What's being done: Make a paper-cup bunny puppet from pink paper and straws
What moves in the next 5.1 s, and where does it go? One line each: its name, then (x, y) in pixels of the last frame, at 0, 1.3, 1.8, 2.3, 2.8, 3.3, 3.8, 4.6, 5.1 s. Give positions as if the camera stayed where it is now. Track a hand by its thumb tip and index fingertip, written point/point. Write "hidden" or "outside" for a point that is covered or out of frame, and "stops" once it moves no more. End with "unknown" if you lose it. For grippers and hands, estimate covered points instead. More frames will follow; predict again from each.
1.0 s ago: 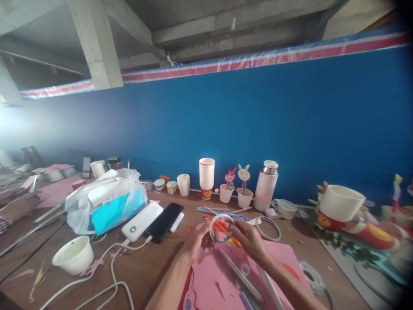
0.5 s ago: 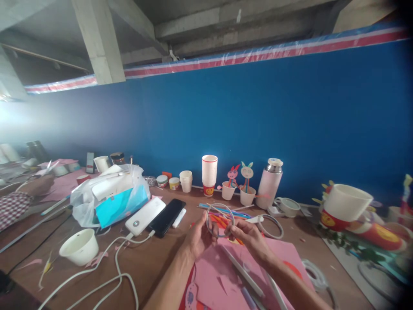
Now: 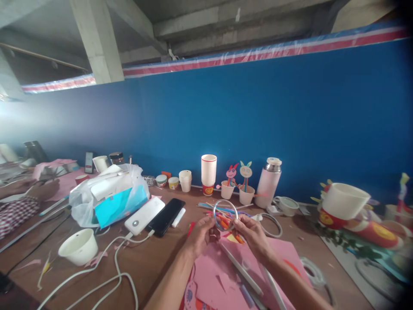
white paper cup rim ring: (225, 215) hidden hidden hidden (225, 231) stops
black smartphone: (166, 216) (163, 218) (169, 216) (176, 214) (186, 210) (186, 219) (187, 219) (185, 216) (185, 216)
left hand: (215, 218)/(220, 222) (186, 216)/(183, 215) (186, 213)/(186, 215) (183, 201)/(185, 207) (170, 196)/(185, 200) (181, 200)/(197, 201) (180, 200)/(199, 202) (176, 198)/(192, 197) (178, 198)/(194, 198)
right hand: (234, 220)/(233, 229) (177, 196)/(179, 195) unknown

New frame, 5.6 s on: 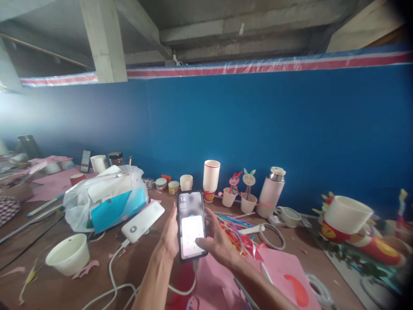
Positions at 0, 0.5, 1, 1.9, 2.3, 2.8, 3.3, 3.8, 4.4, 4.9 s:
right hand: (198, 241)/(205, 208) (198, 243)/(206, 207) (198, 242)/(204, 208) (199, 236)/(203, 211) (202, 234)/(202, 212) (214, 216)/(204, 215) (204, 230)/(203, 217) (203, 232)/(202, 217) (205, 229)/(202, 217) (205, 229)/(201, 220)

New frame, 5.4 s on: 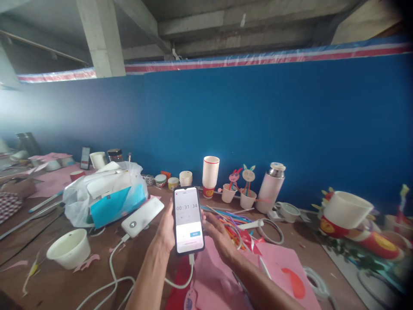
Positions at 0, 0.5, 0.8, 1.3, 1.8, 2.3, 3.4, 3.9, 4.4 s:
black smartphone: (188, 220) (188, 220) (185, 218) (183, 218) (184, 218) (190, 213) stops
left hand: (177, 199)/(197, 204) (177, 199)/(197, 203) (175, 199)/(194, 202) (170, 198)/(189, 201) (173, 199)/(190, 200) (165, 199)/(174, 193) (173, 200)/(183, 198) (176, 200)/(181, 201) (180, 201)/(182, 203)
right hand: (204, 219)/(198, 215) (210, 214)/(199, 230) (207, 216)/(196, 232) (201, 227)/(190, 229) (201, 226)/(189, 223) (204, 224)/(196, 216) stops

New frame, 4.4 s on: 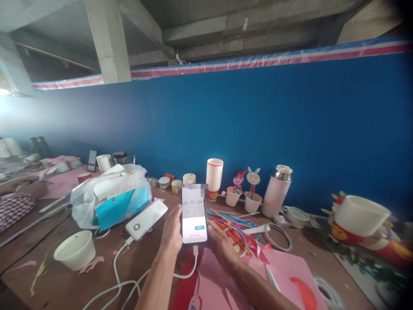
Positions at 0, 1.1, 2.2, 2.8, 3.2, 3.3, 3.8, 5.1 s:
left hand: (183, 204)/(186, 206) (186, 204)/(189, 209) (189, 205)/(192, 210) (191, 206)/(195, 209) (192, 206)/(195, 209) stops
right hand: (209, 226)/(201, 218) (212, 220)/(209, 214) (212, 219)/(211, 211) (208, 222)/(210, 209) (209, 221)/(210, 210) (210, 220)/(211, 210) (210, 219)/(211, 210) (213, 217)/(214, 207)

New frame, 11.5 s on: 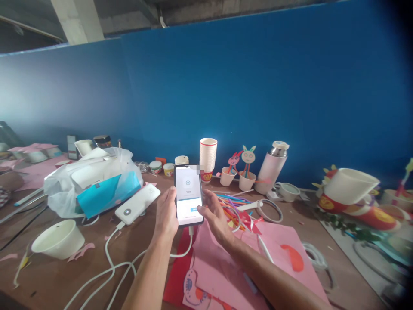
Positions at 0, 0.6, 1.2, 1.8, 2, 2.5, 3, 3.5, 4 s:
left hand: (179, 186)/(182, 191) (176, 187)/(178, 188) (172, 186)/(178, 187) (171, 185)/(181, 187) (170, 185)/(180, 187) (168, 185)/(180, 183) (168, 185)/(177, 184) stops
right hand: (200, 206)/(202, 192) (201, 205)/(202, 192) (200, 207)/(202, 193) (199, 207)/(202, 191) (203, 203)/(205, 190) (207, 200)/(206, 192) (206, 201)/(205, 192) (205, 202)/(204, 194) (201, 209)/(197, 200)

